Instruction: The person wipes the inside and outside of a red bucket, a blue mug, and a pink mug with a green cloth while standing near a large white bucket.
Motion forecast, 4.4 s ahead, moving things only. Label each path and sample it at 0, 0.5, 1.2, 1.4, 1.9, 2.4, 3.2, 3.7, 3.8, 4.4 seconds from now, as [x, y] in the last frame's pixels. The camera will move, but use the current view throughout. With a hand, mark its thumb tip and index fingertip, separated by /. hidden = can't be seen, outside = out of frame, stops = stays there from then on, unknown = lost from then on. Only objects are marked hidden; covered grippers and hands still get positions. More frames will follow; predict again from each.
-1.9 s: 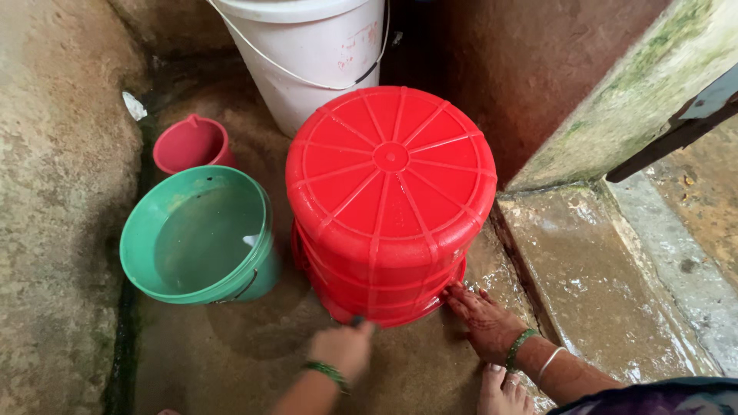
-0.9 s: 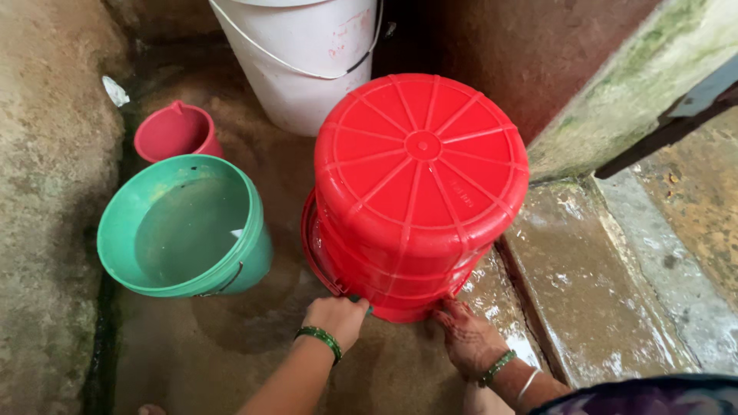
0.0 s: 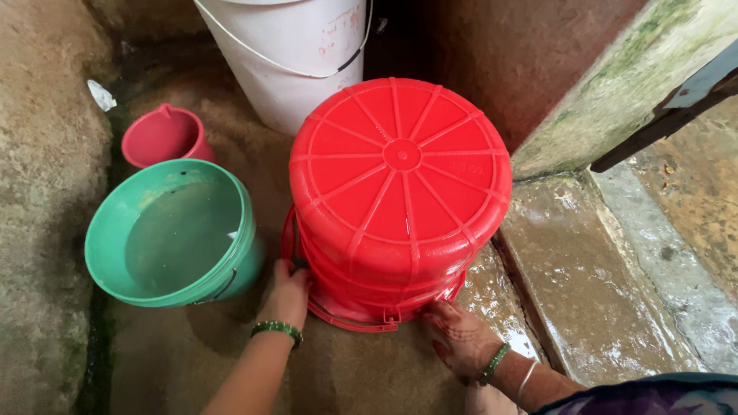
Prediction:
red plastic bucket: [395, 205] [395, 204] [393, 203] [392, 201] [396, 196] [377, 196] [391, 202] [397, 194] [400, 194] [416, 196]
green scrubbing cloth: [296, 267] [321, 289] hidden hidden hidden [295, 273] [283, 263] [351, 326] [328, 310] [386, 153]
left hand: [309, 279]/[297, 269] [339, 314]/[337, 314] [350, 331]/[358, 315] [346, 322]/[352, 317] [368, 324]/[368, 314] [301, 298]/[303, 288] [288, 293]/[285, 272] [324, 342]/[344, 310] [307, 334]/[324, 303] [397, 187]/[378, 135]
right hand: [438, 342]/[427, 315] [437, 364]/[419, 309] [438, 365]/[417, 308] [436, 364]/[417, 306] [438, 360]/[416, 306] [435, 353]/[412, 303] [434, 341]/[420, 299] [436, 339]/[425, 300] [436, 340]/[425, 299] [490, 195]/[505, 146]

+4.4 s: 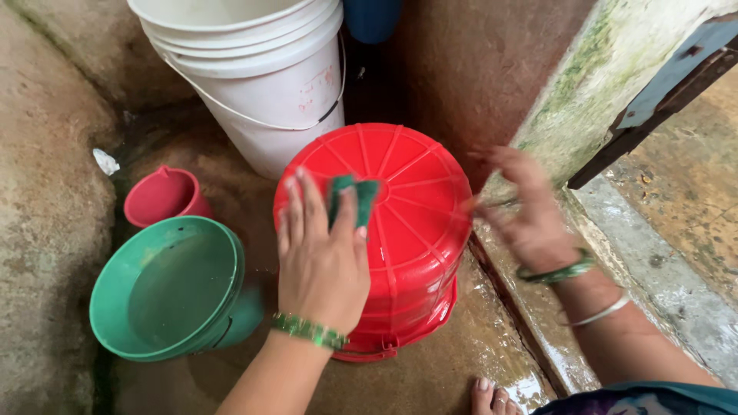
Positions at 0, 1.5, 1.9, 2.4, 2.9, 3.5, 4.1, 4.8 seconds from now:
red plastic bucket: [386, 236] [349, 248] [399, 253] [690, 280] outside [724, 212] stops
green scrubbing cloth: [354, 199] [231, 212] [237, 249] [329, 223] [222, 207] [172, 174] [187, 219] [189, 218]
blue plastic mug: [371, 18] [371, 18] [371, 18] [371, 18] [371, 18] [371, 18] [371, 18] [355, 118]
large white bucket: [254, 78] [254, 78] [254, 78] [254, 78] [254, 78] [254, 78] [176, 64] hidden
left hand: [367, 230]/[345, 184] [265, 228]/[251, 202] [243, 262]/[253, 251] [322, 232]/[325, 228] [193, 205]/[216, 199] [140, 179]/[158, 172] [152, 219]/[167, 217] [166, 191]/[200, 203]
right hand: [463, 224]/[472, 176] [449, 271]/[435, 271] [532, 232]/[515, 229] [695, 310]/[707, 269] [679, 340]/[698, 281] [247, 104]/[208, 2] [204, 88]/[249, 87] [370, 120]/[401, 61]

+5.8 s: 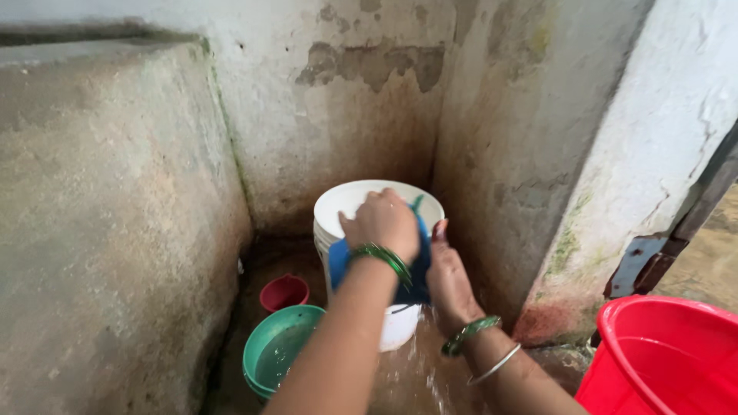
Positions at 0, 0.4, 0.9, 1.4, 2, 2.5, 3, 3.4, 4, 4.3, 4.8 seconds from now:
green scrubbing cloth: [416, 210] [453, 225] [377, 223] [363, 215] [345, 204] [399, 225] [350, 219] [385, 240] hidden hidden hidden
blue plastic mug: [375, 265] [394, 240] [412, 241] [420, 223] [410, 222] [411, 197] [412, 217] [444, 208] [447, 230] [409, 235] [426, 232]
left hand: [396, 204]/[391, 207] [445, 244]/[442, 227] [372, 208]/[372, 217] [421, 237]/[425, 206] [345, 195]/[369, 189] [377, 204]/[366, 205] [344, 194]/[367, 196] [370, 181]/[394, 198] [400, 202]/[414, 210] [451, 215]/[465, 241] [471, 263]/[461, 260]
right hand: [436, 230]/[413, 240] [496, 209]/[424, 226] [447, 215]/[429, 230] [457, 206]/[439, 211] [469, 202]/[454, 199] [435, 205]/[430, 217] [459, 196]/[447, 212] [498, 193]/[480, 199] [470, 231]/[439, 230] [477, 213]/[437, 214] [475, 211]/[446, 219]

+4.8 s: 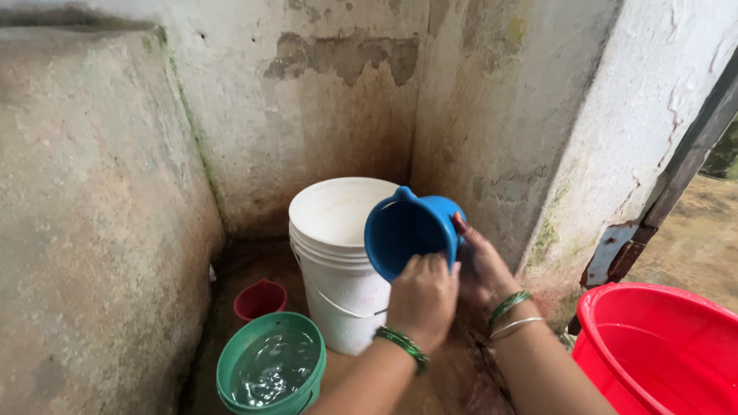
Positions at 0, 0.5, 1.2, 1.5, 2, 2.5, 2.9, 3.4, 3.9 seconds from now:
green scrubbing cloth: hidden hidden hidden hidden hidden [439, 284] [437, 314] [434, 349] [431, 381]
blue plastic mug: [413, 236] [429, 256] [406, 263] [417, 273] [421, 269] [442, 264] [433, 268] [446, 317] [444, 391]
left hand: [460, 268]/[449, 265] [422, 297]/[424, 286] [452, 257]/[437, 237] [458, 264]/[452, 253] [442, 244]/[443, 242] [423, 313]/[437, 284] [446, 321]/[446, 278] [422, 338]/[423, 337] [418, 369]/[421, 371]
right hand: [462, 214]/[433, 223] [466, 215]/[446, 224] [451, 232]/[429, 232] [465, 241]/[436, 242] [469, 237]/[451, 233] [479, 229]/[463, 230] [465, 232]/[448, 241] [466, 285]/[449, 292] [467, 390]/[462, 385]

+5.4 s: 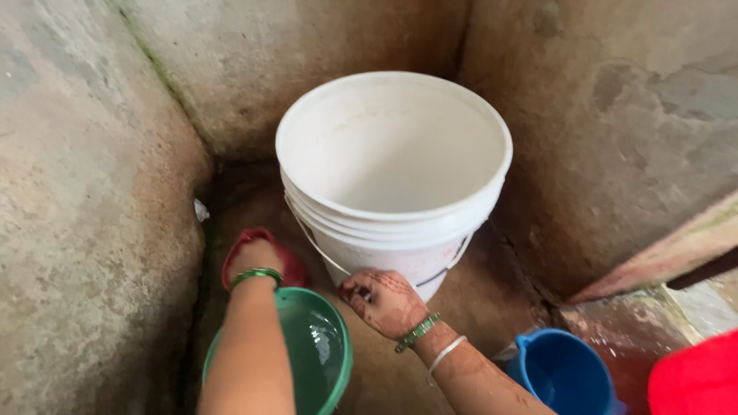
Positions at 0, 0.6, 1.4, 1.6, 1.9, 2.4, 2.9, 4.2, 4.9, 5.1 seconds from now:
green scrubbing cloth: hidden hidden hidden [339, 338] [543, 366] [533, 210] hidden hidden [382, 105] [408, 162]
pink plastic mug: [261, 261] outside outside [461, 411] outside hidden hidden hidden hidden hidden
left hand: [262, 246]/[259, 248] [307, 288]/[284, 300] [315, 364]/[305, 355] [344, 333]/[346, 340] [550, 404]/[508, 343] [574, 251]/[515, 219] outside/[658, 180] unknown
right hand: [352, 295]/[345, 286] [359, 369]/[369, 265] [450, 369]/[435, 359] [472, 354]/[457, 346] [498, 286]/[453, 300] outside/[521, 245] unknown

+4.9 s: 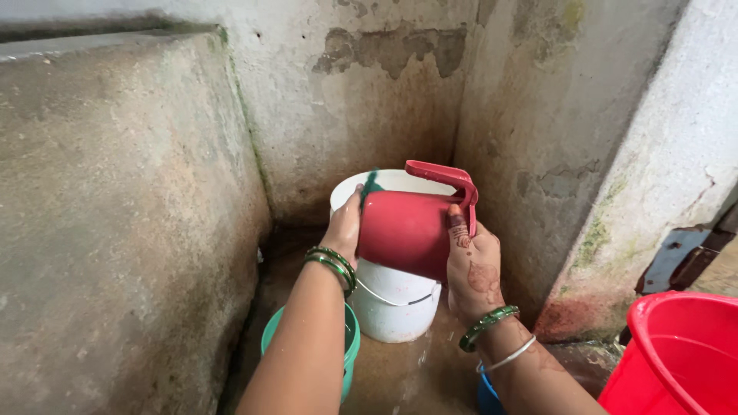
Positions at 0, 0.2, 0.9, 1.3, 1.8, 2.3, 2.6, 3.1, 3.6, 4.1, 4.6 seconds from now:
green scrubbing cloth: [370, 188] [377, 203] [399, 208] [374, 236] [365, 237] [413, 220] [424, 215] [398, 265] [418, 265] hidden hidden
pink plastic mug: [413, 228] [422, 223] [402, 257] [409, 244] [429, 217] [460, 230] [481, 207] [435, 226] [402, 269] [413, 286] [415, 286]
left hand: [358, 187]/[380, 196] [372, 195]/[390, 204] [397, 198]/[393, 209] [396, 210]/[389, 234] [366, 216]/[373, 220] [407, 211]/[406, 219] [413, 203]/[409, 203] [390, 218]/[400, 218] [448, 263]/[437, 276] [442, 296]/[436, 299] [459, 317]/[457, 301]
right hand: [456, 210]/[439, 220] [464, 206]/[456, 223] [401, 255]/[411, 263] [414, 241]/[420, 240] [415, 241]/[424, 247] [417, 265]/[421, 255] [467, 212]/[463, 208] [454, 245]/[440, 244] [447, 234]/[426, 242] [449, 266]/[432, 253] [456, 246]/[439, 249]

